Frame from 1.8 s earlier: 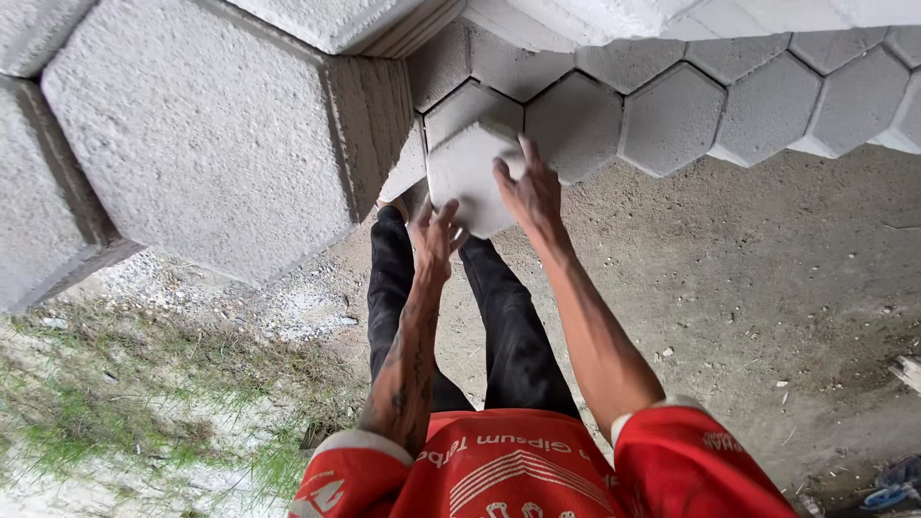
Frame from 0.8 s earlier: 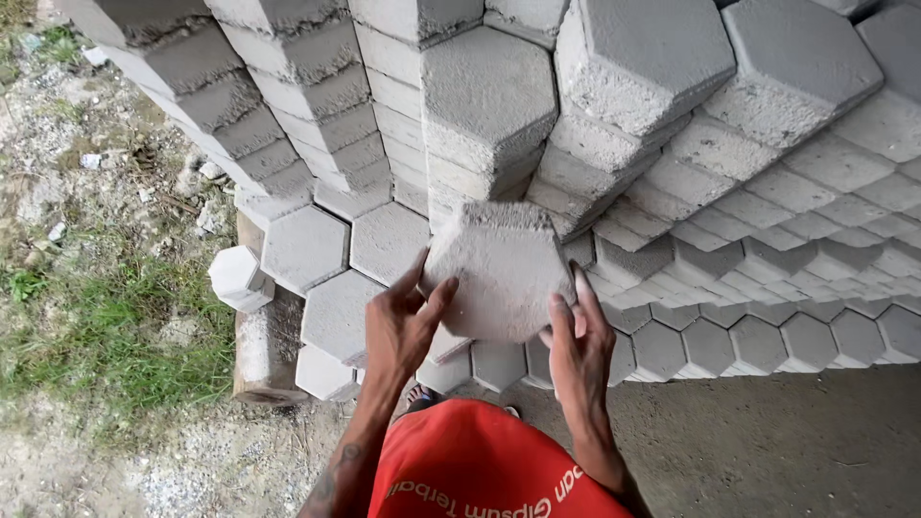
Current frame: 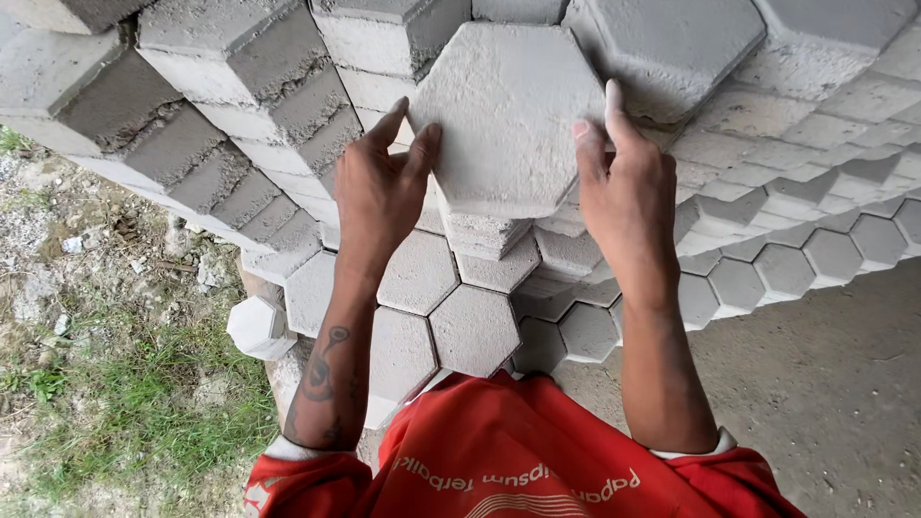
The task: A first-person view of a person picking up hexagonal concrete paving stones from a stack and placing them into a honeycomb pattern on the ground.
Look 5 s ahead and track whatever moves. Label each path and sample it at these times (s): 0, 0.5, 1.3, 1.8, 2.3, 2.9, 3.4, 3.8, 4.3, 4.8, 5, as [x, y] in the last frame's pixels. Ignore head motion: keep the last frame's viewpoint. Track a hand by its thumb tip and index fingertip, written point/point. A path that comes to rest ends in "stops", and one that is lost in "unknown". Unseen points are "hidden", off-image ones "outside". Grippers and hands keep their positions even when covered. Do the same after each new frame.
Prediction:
gray hexagonal concrete paver: [507, 122] [512, 116] [509, 83] [507, 70] [504, 67] [502, 82] [507, 70] stops
left hand: [435, 131]/[405, 100] [480, 201]/[417, 132] [465, 156]/[414, 89] [457, 139]/[411, 76] [464, 151]/[414, 93] [445, 149]/[415, 100] [419, 190]/[406, 154] [487, 132]/[472, 61] [420, 142]/[426, 108] [449, 109]/[451, 82] [464, 121]/[459, 72]
right hand: [583, 128]/[609, 83] [523, 193]/[599, 127] [508, 147]/[579, 87] [502, 132]/[577, 72] [505, 152]/[556, 103] [508, 156]/[566, 115] [541, 153]/[560, 107] [533, 36]/[532, 21] [487, 155]/[481, 140] [505, 128]/[498, 84] [516, 108]/[496, 99]

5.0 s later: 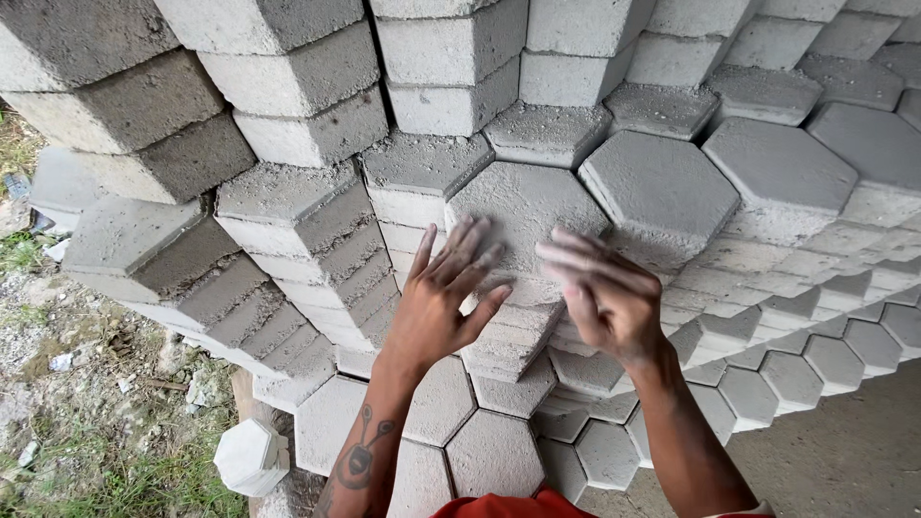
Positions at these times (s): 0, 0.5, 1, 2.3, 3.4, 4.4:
gray hexagonal concrete paver: [494, 455] [494, 455] [494, 455] [494, 455] [490, 454] [502, 478]
left hand: [512, 290]/[507, 251] [481, 315]/[496, 314] [463, 451]/[458, 431] outside [446, 484]/[443, 465] [498, 459]/[488, 441]
right hand: [563, 287]/[541, 274] [593, 348]/[554, 345] [528, 440]/[523, 426] outside [526, 448]/[534, 446] [530, 507]/[541, 511]

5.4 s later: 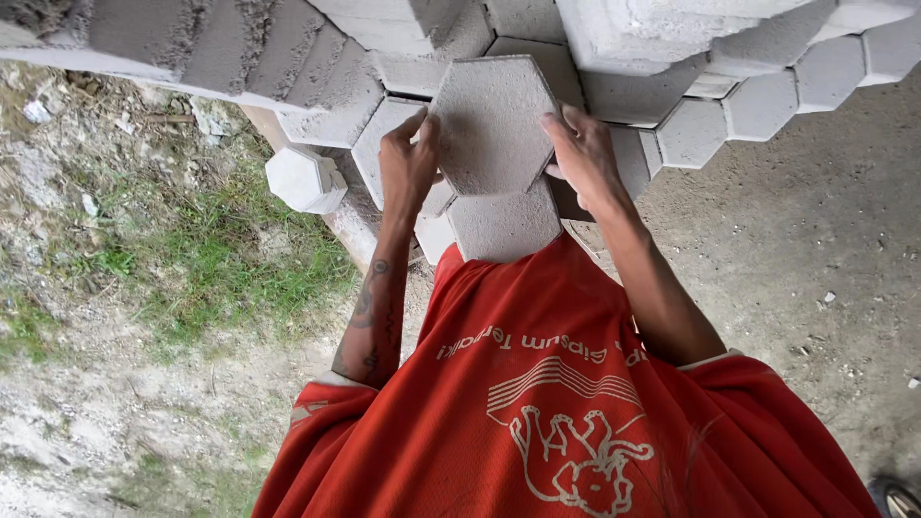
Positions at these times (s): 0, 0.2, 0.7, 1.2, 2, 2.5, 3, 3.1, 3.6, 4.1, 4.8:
gray hexagonal concrete paver: [494, 125] [495, 122] [501, 118] [505, 126] [500, 125] [497, 131] [496, 124] [500, 127] [494, 124] [511, 88] [509, 83]
left hand: [434, 123]/[429, 112] [430, 112]/[430, 105] [544, 218]/[536, 148] [468, 156]/[444, 109] [474, 177]/[449, 122] [472, 194]/[457, 151] [517, 236]/[519, 188] [485, 202]/[468, 148] [443, 122]/[425, 108] [466, 78]/[446, 62] [480, 143]/[504, 111]
right hand: [542, 111]/[558, 106] [528, 129]/[565, 87] [590, 153]/[594, 125] [497, 150]/[510, 89] [530, 178]/[549, 126] [547, 182]/[564, 126] [557, 178]/[577, 120] [528, 212]/[528, 157] [542, 129]/[558, 106] [568, 88]/[578, 78] [535, 151]/[515, 118]

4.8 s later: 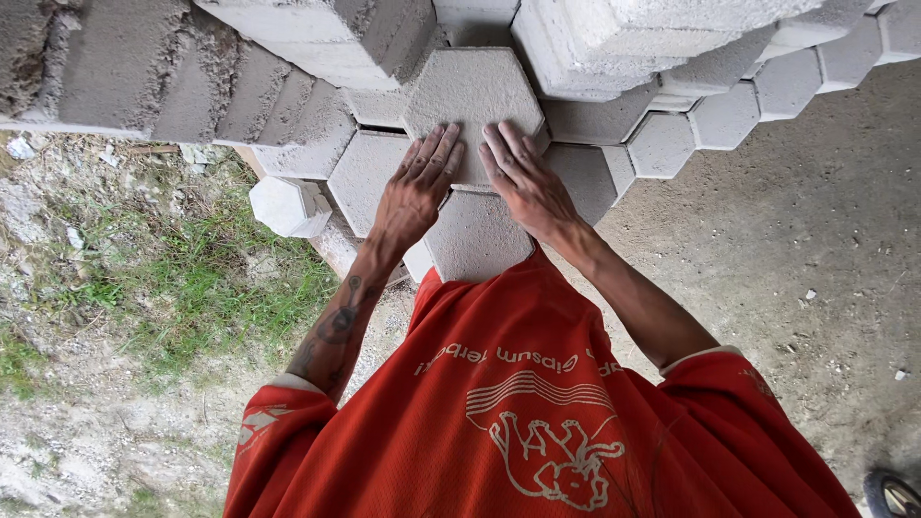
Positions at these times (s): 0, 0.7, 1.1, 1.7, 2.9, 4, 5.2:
gray hexagonal concrete paver: [472, 115] [473, 75] [474, 86] [476, 107] [476, 107] [476, 107] hidden
gray hexagonal concrete paver: [583, 176] [583, 176] [583, 176] [583, 176] [592, 220] [528, 190] [460, 131]
left hand: [446, 174]/[465, 144] [443, 145]/[468, 115] [440, 153]/[466, 122] [518, 219]/[529, 193] [591, 180]/[575, 171] [479, 162]/[463, 148] [497, 246]/[496, 181]
right hand: [500, 178]/[478, 149] [488, 156]/[475, 123] [493, 153]/[478, 125] [624, 202]/[633, 178] [623, 253]/[623, 240] [590, 190]/[595, 171] [542, 178]/[562, 135]

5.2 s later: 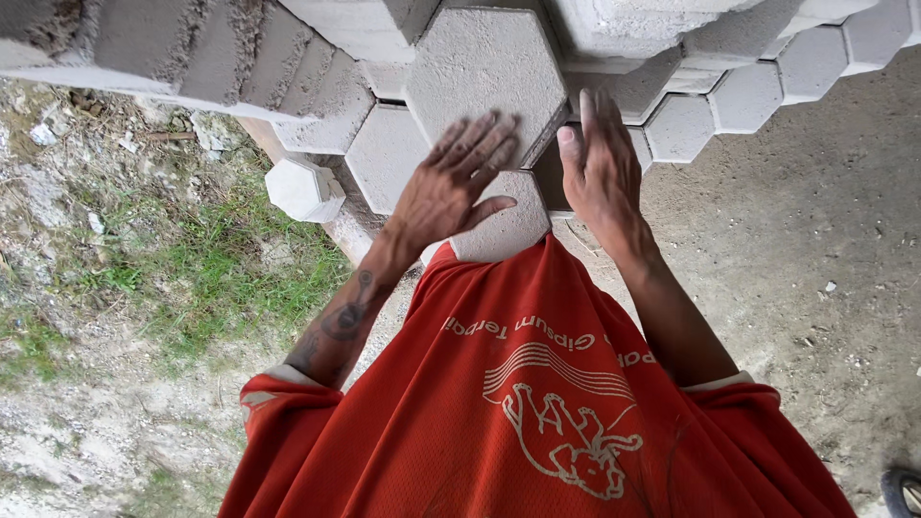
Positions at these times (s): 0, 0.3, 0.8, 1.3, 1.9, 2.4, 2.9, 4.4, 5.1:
gray hexagonal concrete paver: [482, 83] [495, 94] [498, 94] [476, 89] [497, 83] [492, 89] [483, 77] [495, 60] [495, 60]
left hand: [517, 206]/[517, 137] [432, 133]/[388, 79] [507, 118]/[468, 43] [445, 157]/[422, 115] [443, 147]/[387, 98] [467, 166]/[419, 121] [471, 161]/[477, 119] [507, 176]/[465, 141] [613, 234]/[620, 216]
right hand: [566, 132]/[586, 91] [508, 206]/[508, 139] [580, 138]/[592, 96] [461, 74]/outside [561, 161]/[592, 96] [550, 152]/[576, 96] [504, 164]/[493, 120] [559, 173]/[565, 128] [639, 237]/[639, 219]

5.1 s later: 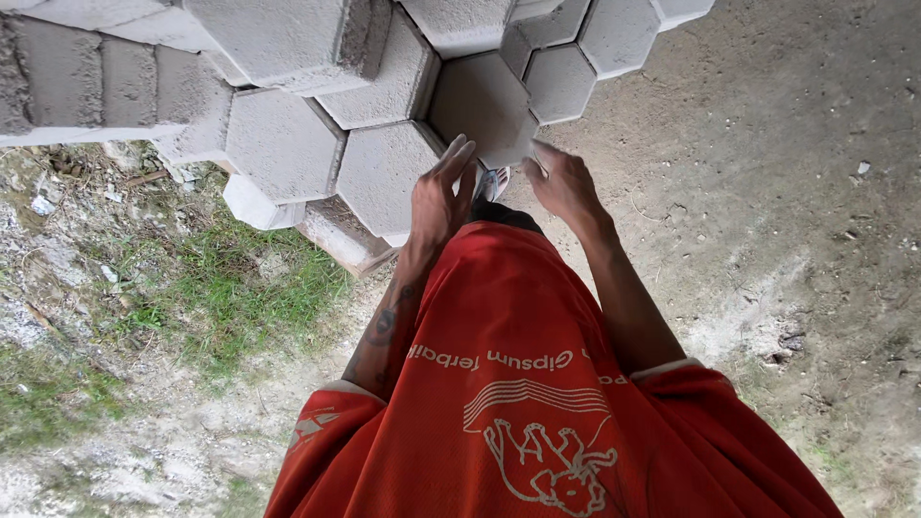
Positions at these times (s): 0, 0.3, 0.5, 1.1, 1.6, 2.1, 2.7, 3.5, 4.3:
gray hexagonal concrete paver: [482, 108] [482, 108] [482, 108] [506, 125] [505, 129] [529, 138] [463, 135] [278, 48] [241, 31]
left hand: [474, 166]/[477, 144] [479, 134]/[479, 114] [482, 125]/[479, 105] [493, 96]/[488, 71] [485, 96]/[483, 74] [541, 110]/[523, 90] [420, 136]/[384, 98] [136, 63]/[149, 57] [263, 114]/[200, 38]
right hand: [526, 162]/[529, 144] [517, 80]/[538, 63] [515, 82]/[513, 87] [526, 153]/[540, 145] [535, 146]/[546, 141] [555, 154]/[558, 159] [518, 158]/[540, 138] [309, 30]/[344, 9] [313, 38]/outside

